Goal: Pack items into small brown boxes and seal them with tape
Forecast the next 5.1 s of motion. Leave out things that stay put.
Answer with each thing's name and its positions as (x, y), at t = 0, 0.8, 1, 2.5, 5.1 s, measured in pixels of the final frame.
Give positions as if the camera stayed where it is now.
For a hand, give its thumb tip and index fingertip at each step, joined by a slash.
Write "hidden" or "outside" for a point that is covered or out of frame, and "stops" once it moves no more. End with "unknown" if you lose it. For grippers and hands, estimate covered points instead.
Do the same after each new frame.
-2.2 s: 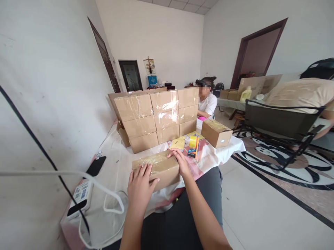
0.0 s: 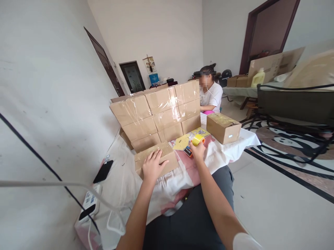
orange and blue tape dispenser with yellow roll: (194, 144) (190, 146) (191, 146) (194, 156) (197, 143)
strip of clear tape: hidden hidden hidden (184, 181) (163, 216)
left hand: (166, 159)/(161, 150) (188, 154)/(190, 157) (189, 157)/(190, 162) (184, 182)/(176, 195) (166, 222)/(163, 241)
right hand: (190, 141)/(194, 141) (196, 144)/(189, 149) (197, 145)/(192, 152) (199, 149)/(194, 149) (202, 153)/(200, 159)

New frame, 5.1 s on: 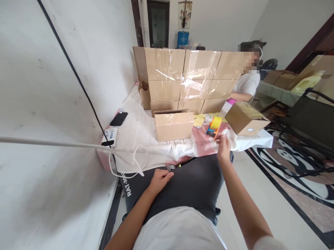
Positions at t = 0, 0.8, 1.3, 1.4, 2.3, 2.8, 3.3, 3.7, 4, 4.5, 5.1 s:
strip of clear tape: (170, 168) (166, 163) (165, 131) (161, 122) (161, 118) stops
small white sticker label: hidden hidden hidden hidden hidden hidden hidden (217, 113) (217, 115) (227, 112) (192, 125)
left hand: (173, 172)/(166, 182) (163, 162)/(169, 163) (166, 157)/(165, 153) (164, 144)/(162, 136) (165, 135)/(162, 123) (166, 136)/(162, 125) (165, 136)/(161, 125) (165, 134)/(163, 122) (166, 135)/(164, 123) (163, 136)/(158, 125) (164, 136)/(158, 125)
right hand: (223, 134)/(216, 139) (170, 161)/(166, 152) (165, 111)/(166, 102) (162, 108)/(162, 99) (160, 114)/(159, 104) (226, 111)/(224, 110) (223, 119)/(219, 117) (217, 117)/(214, 118) (218, 116)/(216, 116) (228, 110)/(227, 113) (193, 125)/(193, 126)

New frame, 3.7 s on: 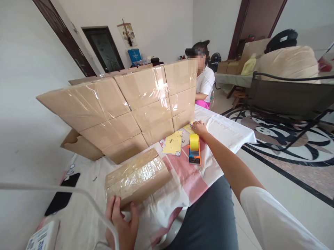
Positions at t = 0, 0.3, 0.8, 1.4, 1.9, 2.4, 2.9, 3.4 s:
small white sticker label: (192, 124) (192, 126) (200, 130) (167, 165) (165, 164) (164, 164) (161, 162) hidden
left hand: (132, 201)/(115, 197) (133, 202)/(116, 198) (130, 204)/(116, 195) (130, 209)/(113, 198) (133, 207)/(113, 198) stops
right hand: (193, 129)/(191, 130) (193, 128)/(191, 129) (200, 129)/(200, 132) (166, 166)/(168, 165) (163, 164)/(167, 166) (164, 164)/(164, 168) (165, 167)/(158, 162) (165, 172)/(158, 165)

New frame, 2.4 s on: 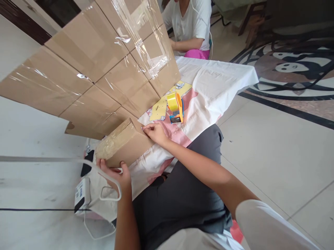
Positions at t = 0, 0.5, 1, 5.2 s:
small brown cardboard box: (124, 144) (124, 144) (125, 143) (138, 74)
small white sticker label: (143, 128) (142, 127) hidden (179, 62)
small brown cardboard box: (81, 131) (81, 131) (81, 131) (126, 137)
left hand: (124, 163)/(102, 158) (125, 162)/(102, 158) (125, 162)/(102, 158) (56, 159)/(62, 159)
right hand: (143, 128)/(143, 131) (146, 131)/(140, 128) (147, 135)/(140, 130) (125, 114)/(127, 117)

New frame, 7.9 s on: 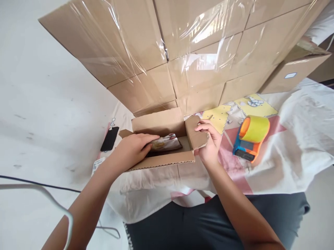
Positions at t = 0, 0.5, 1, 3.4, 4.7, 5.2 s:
orange and blue tape dispenser with yellow roll: (251, 139) (251, 139) (251, 139) (251, 139) (250, 133) (237, 132)
small brown cardboard box: (162, 141) (161, 140) (162, 139) (155, 175) (172, 165) (171, 165)
bunch of white printed pouches: (164, 143) (148, 133) (132, 122) hidden hidden hidden
right hand: (203, 130)/(196, 133) (201, 131)/(195, 134) (202, 131)/(195, 134) (201, 179)/(182, 151) (259, 139)/(289, 125) (245, 137)/(251, 146)

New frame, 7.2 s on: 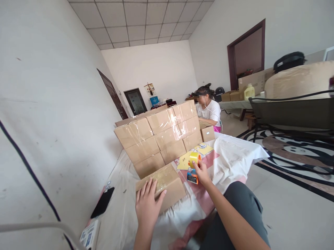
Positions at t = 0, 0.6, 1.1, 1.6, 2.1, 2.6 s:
left hand: (161, 190)/(156, 181) (161, 190)/(156, 180) (162, 190)/(156, 180) (160, 189)/(152, 177) (160, 187)/(156, 182) (188, 178)/(189, 181)
right hand: (192, 160)/(192, 165) (190, 162)/(189, 163) (190, 161)/(190, 162) (192, 160)/(191, 162) (193, 160)/(191, 162) (195, 168)/(187, 169)

